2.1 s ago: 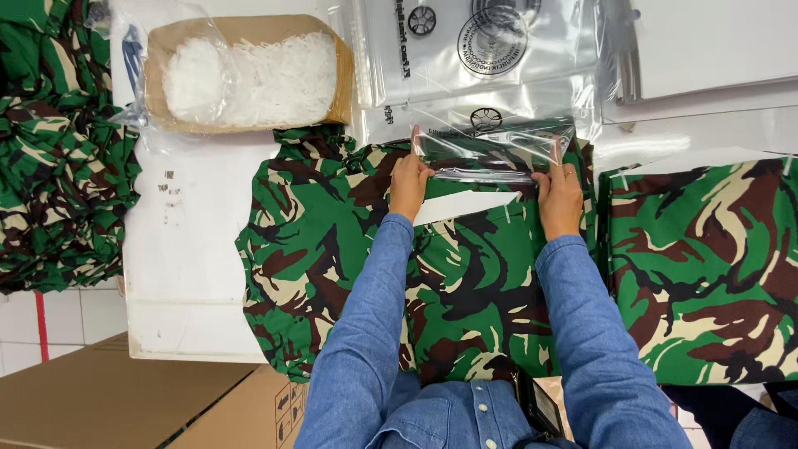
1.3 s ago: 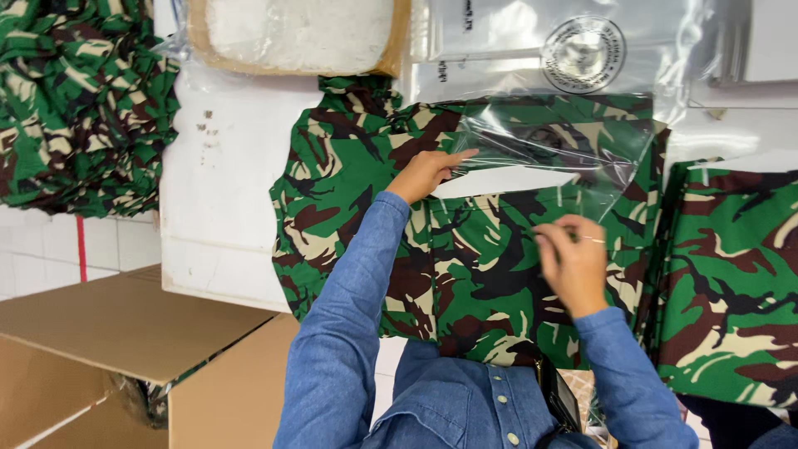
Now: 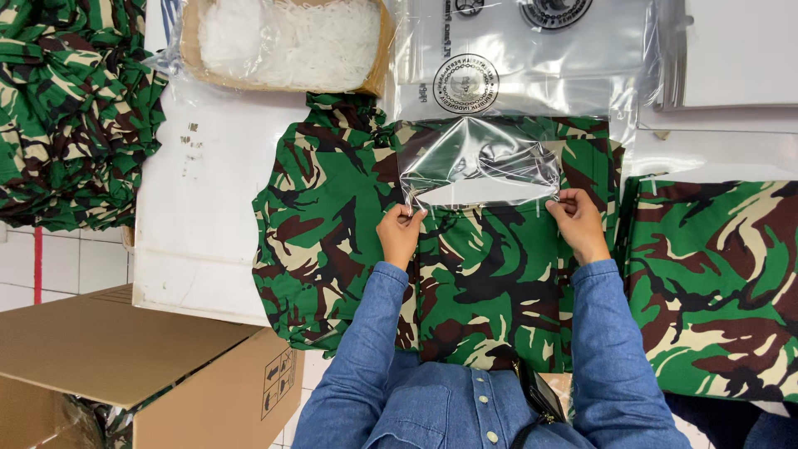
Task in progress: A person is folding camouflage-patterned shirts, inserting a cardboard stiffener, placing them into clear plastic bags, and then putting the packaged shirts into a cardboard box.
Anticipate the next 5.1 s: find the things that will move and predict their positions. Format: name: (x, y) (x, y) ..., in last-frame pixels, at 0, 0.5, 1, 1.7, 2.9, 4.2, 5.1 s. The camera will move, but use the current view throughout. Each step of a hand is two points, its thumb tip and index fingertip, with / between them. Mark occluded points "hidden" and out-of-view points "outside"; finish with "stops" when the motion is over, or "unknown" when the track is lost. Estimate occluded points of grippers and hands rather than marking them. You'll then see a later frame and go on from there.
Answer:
clear plastic bag: (484, 143) (494, 214) (494, 237) (504, 205) (491, 219) (468, 220) (84, 438)
camouflage shirt: (489, 281) (489, 281) (507, 296) (502, 253) (492, 247) (467, 237) (88, 439)
left hand: (426, 216)/(414, 221) (439, 307)/(431, 299) (444, 352)/(439, 343) (440, 335)/(436, 327) (416, 345)/(422, 333) (405, 283)/(389, 268) (347, 355)/(355, 336)
right hand: (546, 209)/(557, 201) (561, 320)/(564, 308) (565, 360)/(568, 335) (505, 353)/(509, 338) (563, 404)/(576, 383) (530, 327)/(536, 297) (532, 358)/(535, 326)

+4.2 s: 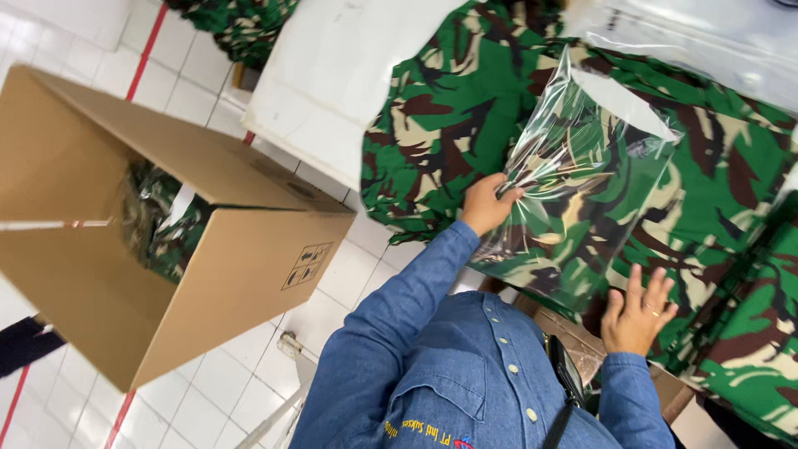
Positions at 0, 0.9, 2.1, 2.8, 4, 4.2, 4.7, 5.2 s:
clear plastic bag: (577, 187) (168, 211) stops
camouflage shirt: (576, 197) (170, 213) stops
white cardboard stiffener: hidden hidden outside (584, 218) (497, 161) (499, 159) (493, 169) (479, 184)
left hand: (518, 195)/(501, 180) (418, 244)/(438, 227) (525, 220)/(523, 182) (512, 173)/(510, 167) (467, 172)/(451, 117) (465, 170)/(452, 116) (457, 171)/(449, 120) (454, 170)/(448, 122)
right hand: (614, 296)/(637, 269) (598, 326)/(620, 297) outside (636, 215)/(668, 219) (510, 115)/(513, 95) (511, 115)/(515, 95) (508, 117)/(512, 103) (490, 73)/(495, 77)

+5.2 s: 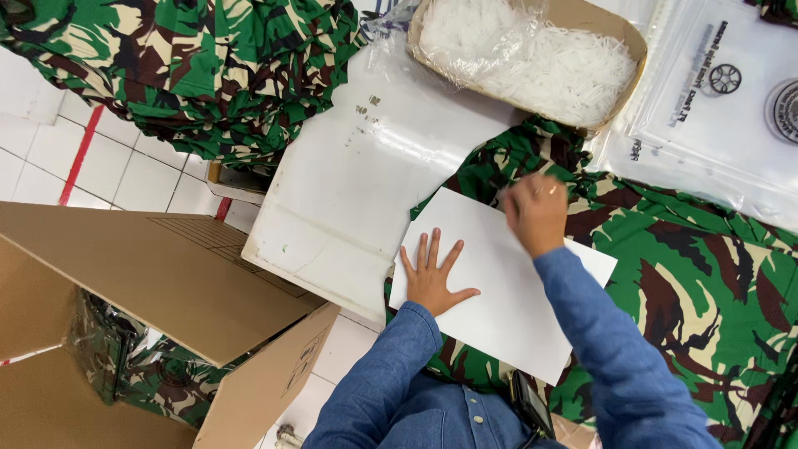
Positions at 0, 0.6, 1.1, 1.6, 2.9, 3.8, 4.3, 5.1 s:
camouflage shirt: (617, 293) (574, 263) (574, 288) (580, 303) (570, 268) (541, 248) (556, 263) (583, 288)
small clear plastic clip: hidden hidden hidden hidden hidden (491, 16) (450, 252) (454, 260)
left hand: (479, 297)/(463, 245) (463, 287)/(467, 257) (471, 285)/(460, 289) (466, 288)/(460, 290) (453, 256)/(452, 254) (455, 258)/(451, 262) (452, 256)/(450, 255) (451, 259)/(447, 256)
right hand: (506, 203)/(512, 209) (480, 331)/(472, 304) (493, 375)/(489, 372) (454, 384)/(458, 391) (456, 254)/(463, 251) (493, 42)/(493, 43) (454, 252)/(450, 248) (457, 250)/(454, 254)

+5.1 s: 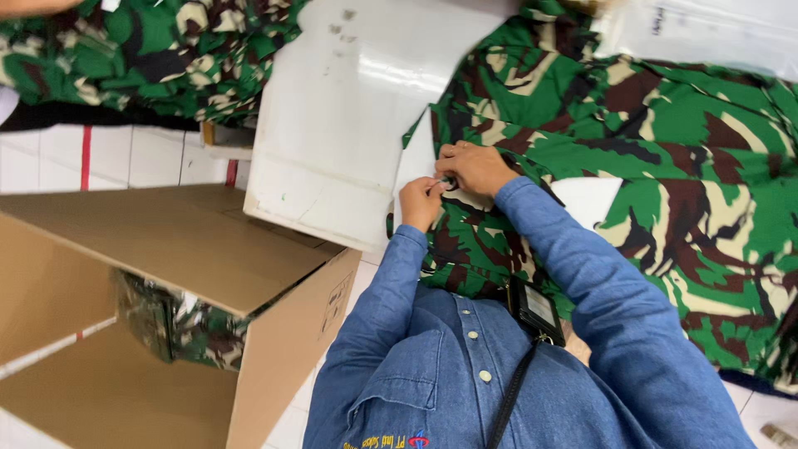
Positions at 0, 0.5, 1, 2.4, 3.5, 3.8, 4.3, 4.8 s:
camouflage shirt: (586, 187) (604, 205) (596, 202) (595, 193) (495, 194) (497, 194) (589, 233) (593, 228)
white cardboard stiffener: (505, 193) (505, 193) (505, 193) (505, 193) (473, 181) (481, 178) (590, 204) (593, 200)
left hand: (446, 185)/(441, 183) (561, 263)/(565, 241) (558, 239)/(545, 238) (581, 192)/(592, 163) (464, 247)/(435, 250) (442, 226)/(438, 235) (531, 178)/(514, 171) (547, 153)/(534, 153)
right hand: (448, 172)/(446, 178) (651, 317)/(664, 297) (771, 309)/(767, 295) (741, 217)/(785, 200) (508, 123)/(519, 109) (540, 132)/(554, 129) (675, 214)/(692, 207) (688, 137)/(691, 134)

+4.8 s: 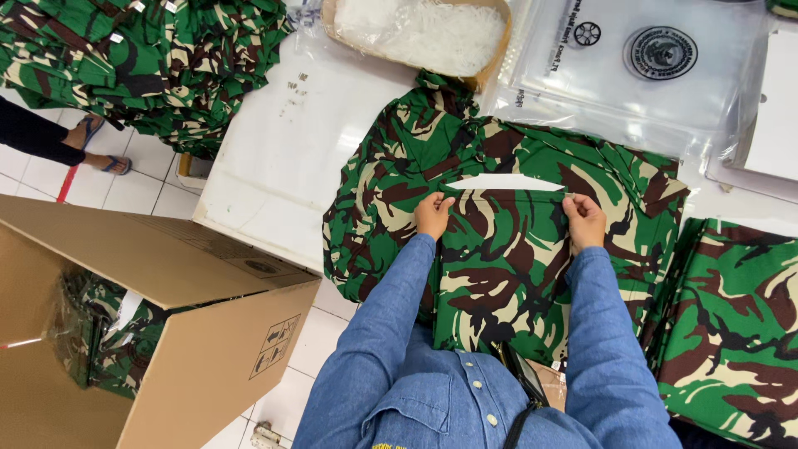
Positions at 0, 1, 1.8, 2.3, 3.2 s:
camouflage shirt: (501, 268) (434, 196) (506, 262) (505, 264) (484, 220)
white cardboard stiffener: (501, 243) hidden (511, 236) (516, 236) (489, 195)
small clear plastic clip: hidden (472, 90) (470, 196) (465, 188) (463, 199)
left hand: (458, 196)/(450, 196) (445, 185)/(444, 193) (467, 185)/(464, 184) (463, 193)/(462, 192) (468, 190)/(468, 197)
right hand: (563, 194)/(566, 192) (465, 89)/(474, 89) (470, 197)/(473, 192) (462, 180)/(460, 184) (459, 77)/(453, 68)

